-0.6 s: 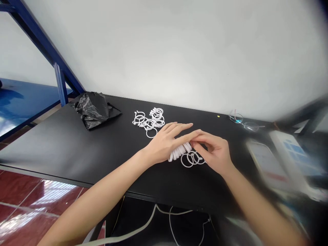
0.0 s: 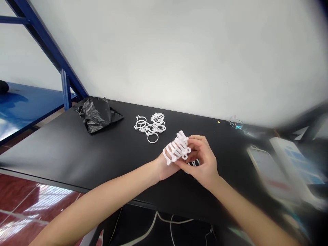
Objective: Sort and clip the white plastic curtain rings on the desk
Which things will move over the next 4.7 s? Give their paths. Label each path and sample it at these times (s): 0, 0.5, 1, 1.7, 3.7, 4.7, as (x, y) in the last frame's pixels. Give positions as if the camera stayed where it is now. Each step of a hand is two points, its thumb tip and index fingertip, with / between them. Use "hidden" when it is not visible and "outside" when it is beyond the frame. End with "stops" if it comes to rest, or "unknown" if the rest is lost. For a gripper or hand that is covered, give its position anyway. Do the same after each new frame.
large bunch of white curtain rings: (177, 148) (184, 155) (187, 163) (181, 153) (183, 153) (180, 156)
left hand: (192, 146)/(192, 147) (198, 160)/(198, 162) (201, 170)/(205, 160) (195, 151)/(199, 153) (198, 166)/(196, 158) (194, 172)/(184, 176)
right hand: (177, 161)/(184, 144) (180, 168)/(180, 141) (188, 167)/(176, 154) (195, 148)/(194, 133) (171, 163)/(170, 146) (180, 156)/(175, 135)

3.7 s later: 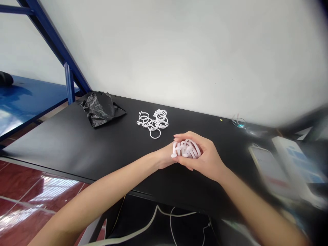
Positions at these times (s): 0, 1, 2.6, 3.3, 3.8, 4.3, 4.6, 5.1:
large bunch of white curtain rings: (186, 149) (183, 151) (172, 137) (178, 136) (176, 132) (175, 137) (173, 134) (171, 130)
left hand: (201, 162)/(199, 154) (197, 166)/(186, 171) (182, 130)/(187, 132) unknown
right hand: (174, 158)/(174, 141) (183, 151)/(179, 130) (188, 141)/(188, 145) (165, 147)/(165, 120) (174, 131)/(170, 115) (169, 135)/(163, 130) (176, 125)/(173, 117) (168, 137)/(168, 136)

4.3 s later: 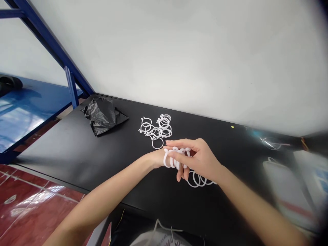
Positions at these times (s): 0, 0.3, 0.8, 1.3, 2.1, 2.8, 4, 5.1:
large bunch of white curtain rings: (176, 156) (175, 154) (172, 148) (169, 148) (172, 148) (174, 147) (182, 140) (182, 136)
left hand: (194, 169)/(183, 177) (195, 157)/(195, 161) (189, 146)/(193, 142) (187, 148)/(191, 126) (186, 151)/(192, 132) (186, 146)/(191, 133) (175, 136)/(170, 145) (174, 138)/(178, 130)
right hand: (169, 156)/(163, 148) (177, 146)/(176, 134) (168, 160)/(169, 155) (177, 147)/(177, 161) (177, 148)/(182, 159) (167, 161)/(170, 157) (180, 142)/(180, 159) (175, 143)/(177, 149)

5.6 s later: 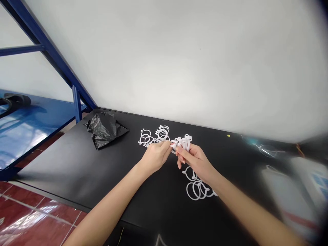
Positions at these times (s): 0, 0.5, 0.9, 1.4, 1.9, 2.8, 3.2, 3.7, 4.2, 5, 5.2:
large bunch of white curtain rings: (181, 143) (181, 126) (155, 138) hidden hidden hidden hidden hidden hidden hidden hidden
small bunch of white curtain rings: (198, 185) (198, 185) (198, 185) (198, 185) (198, 185) (199, 178) (178, 188) (187, 168) (189, 166) (190, 164) (190, 167)
left hand: (171, 143)/(167, 154) (178, 147)/(173, 153) (185, 162)/(180, 164) (181, 176)/(177, 178) (180, 180)/(178, 179) (180, 168)/(184, 170) (174, 150)/(179, 145) (185, 152)/(184, 147) (191, 158)/(191, 152) (191, 160)/(201, 158) (188, 155)/(204, 164)
right hand: (178, 145)/(180, 156) (171, 131)/(171, 135) (157, 141)/(155, 139) (201, 160)/(199, 155) (207, 190)/(201, 181) (202, 176)/(200, 178) (178, 185)/(176, 184) (194, 166)/(192, 168) (196, 163)/(194, 162) (188, 169)/(193, 155) (184, 173)/(184, 158)

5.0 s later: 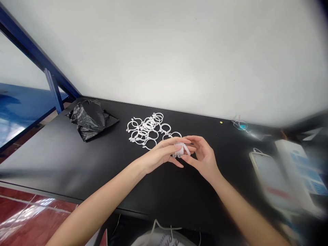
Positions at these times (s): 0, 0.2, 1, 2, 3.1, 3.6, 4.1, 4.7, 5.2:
small bunch of white curtain rings: (182, 150) (182, 153) (186, 156) (188, 155) (184, 155) (182, 156) (180, 159) (178, 163) (178, 163)
left hand: (184, 147)/(194, 144) (181, 141)/(197, 149) (199, 193)/(203, 183) (190, 166)/(175, 167) (174, 154)/(182, 144) (174, 154)/(183, 141) (173, 158)/(178, 157) (178, 160)/(179, 162) (186, 162)/(177, 171)
right hand: (181, 155)/(186, 142) (177, 160)/(178, 146) (192, 168)/(173, 153) (184, 170)/(180, 161) (178, 165)/(180, 159) (184, 156)/(180, 162) (178, 157)/(173, 168) (176, 162)/(170, 175) (178, 171)/(172, 189)

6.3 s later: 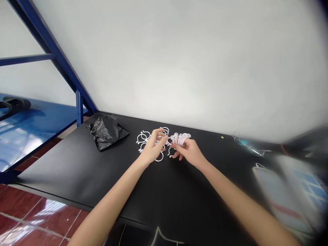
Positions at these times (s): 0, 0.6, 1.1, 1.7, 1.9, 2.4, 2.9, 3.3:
pile of white curtain rings: (155, 143) (158, 146) (165, 150) (184, 169) stops
single white curtain ring: hidden hidden hidden hidden (170, 154) (163, 153) (161, 144) (183, 167)
left hand: (166, 136)/(164, 130) (156, 136)/(155, 128) (170, 143)/(170, 133) (178, 156)/(181, 148) (172, 156)/(176, 152) (160, 148)/(163, 149) (162, 142)/(164, 137) (186, 163)/(185, 165)
right hand: (170, 146)/(171, 146) (162, 157)/(168, 134) (165, 157)/(167, 136) (192, 168)/(191, 155) (198, 162)/(195, 158) (198, 162)/(196, 162) (199, 164)/(196, 162) (192, 178)/(191, 175)

